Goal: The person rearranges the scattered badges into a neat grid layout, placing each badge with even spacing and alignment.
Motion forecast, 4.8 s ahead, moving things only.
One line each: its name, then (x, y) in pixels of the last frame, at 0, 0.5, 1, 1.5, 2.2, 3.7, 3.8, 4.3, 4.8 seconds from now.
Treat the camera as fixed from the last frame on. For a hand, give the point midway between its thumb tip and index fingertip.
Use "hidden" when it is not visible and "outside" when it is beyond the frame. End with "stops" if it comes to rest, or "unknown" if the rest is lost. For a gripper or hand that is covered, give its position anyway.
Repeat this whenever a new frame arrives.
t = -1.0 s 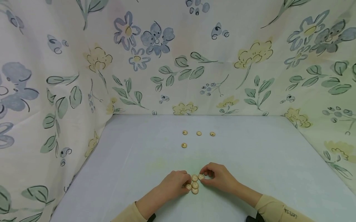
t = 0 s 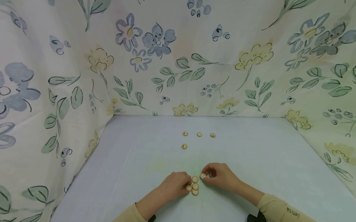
round wooden badge: (203, 176) (204, 166) (203, 157) (200, 149) stops
right hand: (202, 178) (204, 168) (203, 158) (200, 150) (199, 149) (200, 149) (200, 149) (203, 153) (204, 160)

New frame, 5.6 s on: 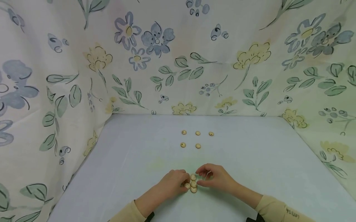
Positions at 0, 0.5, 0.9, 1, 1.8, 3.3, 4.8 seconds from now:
round wooden badge: (194, 184) (194, 184) (194, 184) (194, 184) (194, 184) (199, 175) (212, 147)
right hand: (198, 180) (194, 186) (193, 187) (193, 187) (193, 187) (199, 178) (213, 148)

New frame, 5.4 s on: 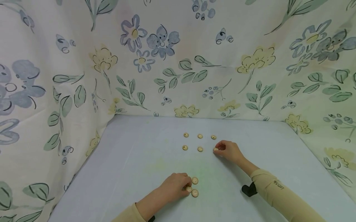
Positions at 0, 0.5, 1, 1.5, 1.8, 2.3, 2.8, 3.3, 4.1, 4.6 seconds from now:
right hand: (216, 150) (216, 150) (216, 150) (217, 152) (216, 154) (211, 162) (203, 173) (197, 187) (195, 194) (195, 195)

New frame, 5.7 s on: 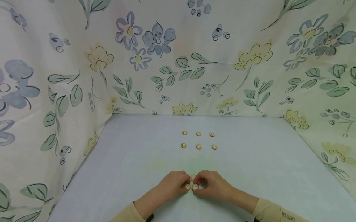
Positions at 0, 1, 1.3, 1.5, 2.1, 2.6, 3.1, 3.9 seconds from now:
round wooden badge: (195, 187) (186, 161) (183, 158) stops
right hand: (195, 189) (185, 163) (182, 160) (181, 160) (181, 160) (182, 160) (189, 162) (195, 173)

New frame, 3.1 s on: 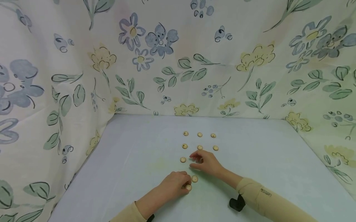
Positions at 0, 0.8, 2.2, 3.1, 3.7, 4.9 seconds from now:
round wooden badge: (195, 179) (195, 179) (195, 179) (195, 179) (195, 177) (200, 160)
right hand: (190, 163) (196, 174) (194, 180) (194, 181) (194, 179) (200, 161)

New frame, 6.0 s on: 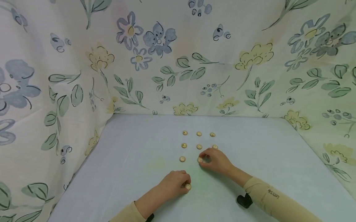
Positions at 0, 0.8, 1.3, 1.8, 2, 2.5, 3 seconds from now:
round wooden badge: (188, 186) (189, 186) (188, 187) (188, 187) (188, 187) (203, 176) hidden
left hand: (188, 189) (188, 189) (188, 189) (188, 189) (188, 189) (203, 177) unknown
right hand: (199, 161) (208, 172) (210, 180) (213, 185) (214, 185) (216, 186) unknown

